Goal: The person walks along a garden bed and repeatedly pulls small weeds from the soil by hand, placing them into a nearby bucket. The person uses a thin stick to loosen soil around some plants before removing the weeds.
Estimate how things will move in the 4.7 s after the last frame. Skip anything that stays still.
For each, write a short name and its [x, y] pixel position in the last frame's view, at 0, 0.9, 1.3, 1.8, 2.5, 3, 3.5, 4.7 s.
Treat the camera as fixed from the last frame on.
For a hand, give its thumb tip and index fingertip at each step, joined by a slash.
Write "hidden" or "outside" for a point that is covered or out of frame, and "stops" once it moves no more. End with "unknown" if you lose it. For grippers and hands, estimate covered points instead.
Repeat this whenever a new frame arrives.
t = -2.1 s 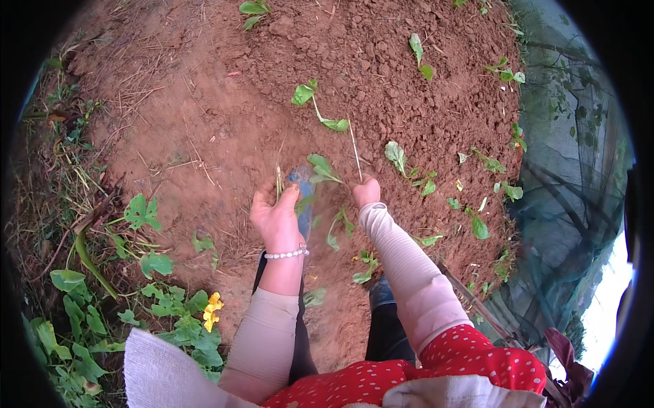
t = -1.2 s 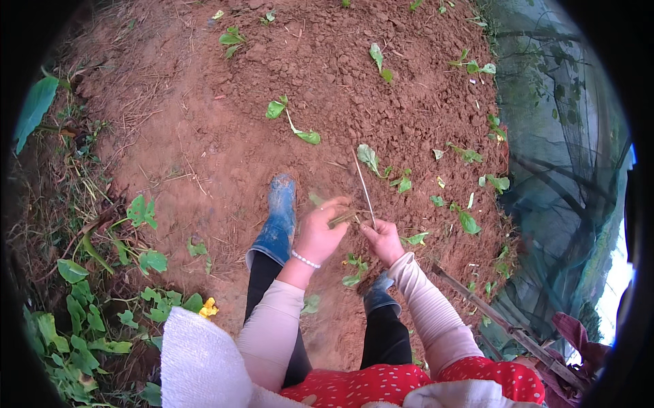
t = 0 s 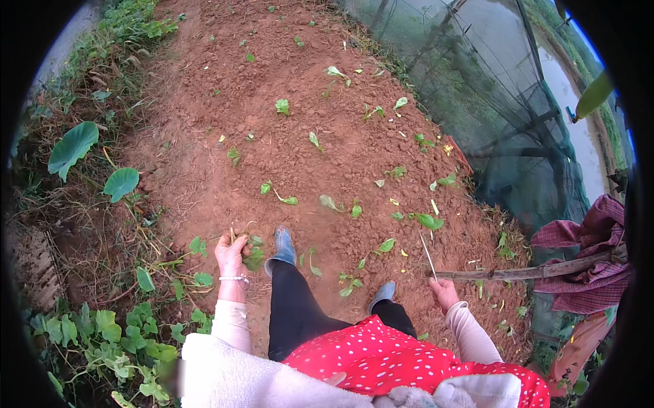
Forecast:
thin metal stick: [428, 257] [459, 276] [453, 275] [408, 215] [393, 162] [367, 140] [352, 161] hidden
broad-leaved green seedling: [250, 251] [244, 270] [240, 277] [220, 287] [144, 185] [160, 135] [214, 125] [255, 166]
slender green seedling: [246, 248] [230, 254] [226, 263] [217, 284] [156, 195] [170, 152] [221, 143] [261, 155]
left hand: [244, 236]/[239, 231] [227, 253]/[222, 252] [221, 263]/[216, 262] [201, 277]/[195, 275] [136, 170]/[133, 170] [155, 122]/[153, 120] [214, 120]/[214, 118] [256, 166]/[260, 166]
right hand: [431, 280]/[428, 289] [455, 299]/[460, 300] [451, 299]/[451, 300] [418, 244]/[418, 247] [393, 189]/[392, 195] [379, 162]/[376, 172] [359, 175]/[363, 176] [319, 169]/[322, 171]

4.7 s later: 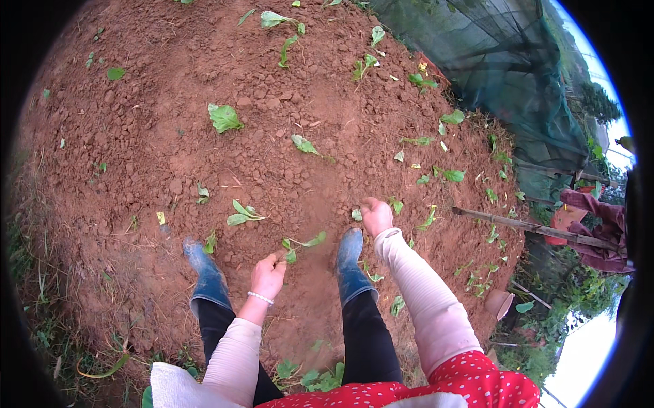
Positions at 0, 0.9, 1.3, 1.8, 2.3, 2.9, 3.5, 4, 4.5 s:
thin metal stick: hidden [346, 168] [346, 155] hidden hidden hidden hidden [347, 154] [354, 218]
broad-leaved green seedling: [278, 261] [275, 257] [274, 254] [274, 255] [275, 256] [273, 252] [274, 254] [272, 219] [299, 163]
left hand: [284, 263]/[280, 253] [279, 258]/[276, 250] [279, 256]/[276, 247] [278, 260]/[276, 252] [276, 261]/[275, 252] [275, 260]/[274, 250] [277, 259]/[275, 250] [274, 226]/[272, 212] [299, 167]/[293, 163]
right hand: [364, 206]/[363, 201] [363, 178]/[365, 175] [352, 155]/[353, 155] [335, 149]/[336, 148] [326, 152]/[327, 151] [336, 150]/[338, 149] [330, 156]/[330, 155] [362, 166]/[361, 160] [377, 246]/[374, 241]

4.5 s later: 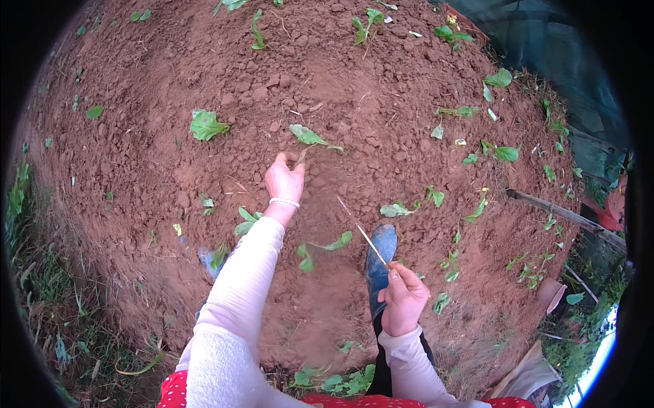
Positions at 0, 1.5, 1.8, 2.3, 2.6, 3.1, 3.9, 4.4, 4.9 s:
thin metal stick: [364, 234] [378, 233] [382, 235] [379, 236] [386, 229] [372, 236] [373, 235] [372, 235] [363, 235]
broad-leaved green seedling: [299, 160] [336, 123] [327, 134] [328, 136] [327, 137] [325, 138] [319, 148] stops
left hand: [300, 165]/[293, 161] [315, 121]/[312, 117] [312, 108]/[317, 92] [320, 123]/[327, 115] [330, 123]/[328, 123] [300, 123]/[304, 115] [314, 136]/[301, 131] [306, 139]/[304, 133] [266, 168]/[262, 161]
right hand: [392, 272]/[390, 265] [419, 272]/[414, 265] [423, 274]/[418, 265] [421, 274]/[417, 265] [429, 269]/[423, 261] [409, 274]/[406, 265] [412, 275]/[409, 264] [410, 271]/[406, 263] [394, 269]/[381, 269]

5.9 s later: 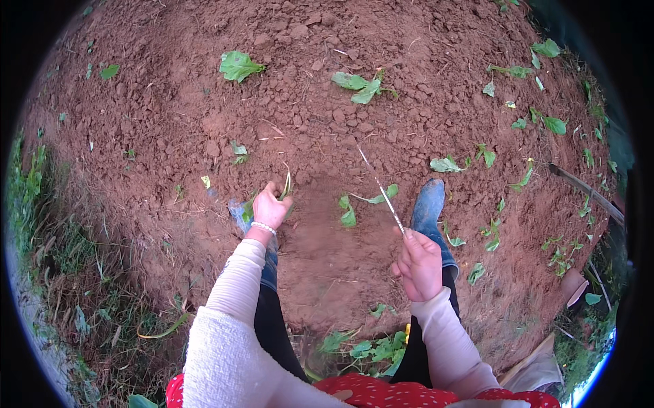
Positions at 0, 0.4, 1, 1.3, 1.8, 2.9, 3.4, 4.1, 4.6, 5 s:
thin metal stick: [382, 191] [379, 192] [374, 209] hidden hidden hidden [371, 177] [370, 185] [369, 182] [371, 188]
slender green seedling: [283, 191] [291, 247] [302, 237] [293, 240] [286, 242] [268, 240] [279, 241] [283, 241] [287, 240] [290, 239]
left hand: [288, 198]/[281, 192] [300, 256]/[294, 245] [305, 248]/[306, 234] [298, 252]/[300, 238] [294, 250]/[292, 240] [281, 248]/[279, 237] [289, 249]/[287, 238] [294, 247]/[293, 237] unknown
right hand: [409, 233]/[400, 239] [403, 230]/[393, 229] [380, 218]/[383, 211] [364, 199]/[366, 196] [357, 205]/[358, 200] [373, 192]/[373, 189] [379, 189]/[380, 185] [375, 195]/[371, 187] [374, 193]/[373, 189] [368, 178]/[371, 178]

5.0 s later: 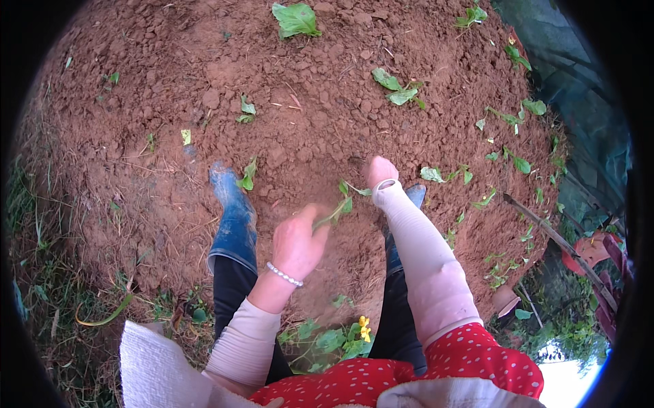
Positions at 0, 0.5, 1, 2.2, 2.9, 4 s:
thin metal stick: [375, 179] [390, 189] [409, 215] [412, 208] stops
slender green seedling: [335, 215] [339, 215] [363, 182] [359, 177] [347, 182] [362, 176]
right hand: [368, 170]/[370, 170] [402, 209]/[402, 203] [420, 244]/[417, 238] [432, 244]/[428, 237] [434, 244]/[431, 236] [430, 236]/[425, 231]

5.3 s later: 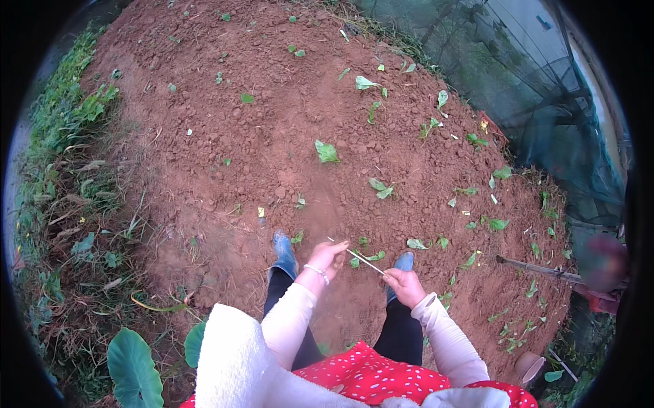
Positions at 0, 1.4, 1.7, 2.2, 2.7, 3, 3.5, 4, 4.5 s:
thin metal stick: [358, 256] [488, 273] [471, 249] [467, 284] [465, 302] [460, 331] [450, 349] [453, 339] [437, 364]
left hand: [346, 243]/[342, 243] [178, 265]/[173, 257] [162, 239]/[159, 233] [124, 175]/[122, 174] [128, 189]/[122, 199] [126, 194]/[125, 203] [123, 200]/[116, 192] [118, 195]/[117, 184] [142, 164]/[142, 142]
right hand: [385, 279]/[384, 277] [480, 309]/[479, 308] [472, 290]/[472, 286] [446, 326]/[446, 325] [438, 337]/[437, 336] [431, 358]/[430, 358] [422, 369]/[421, 370] [423, 365]/[421, 365] [406, 381]/[408, 378]

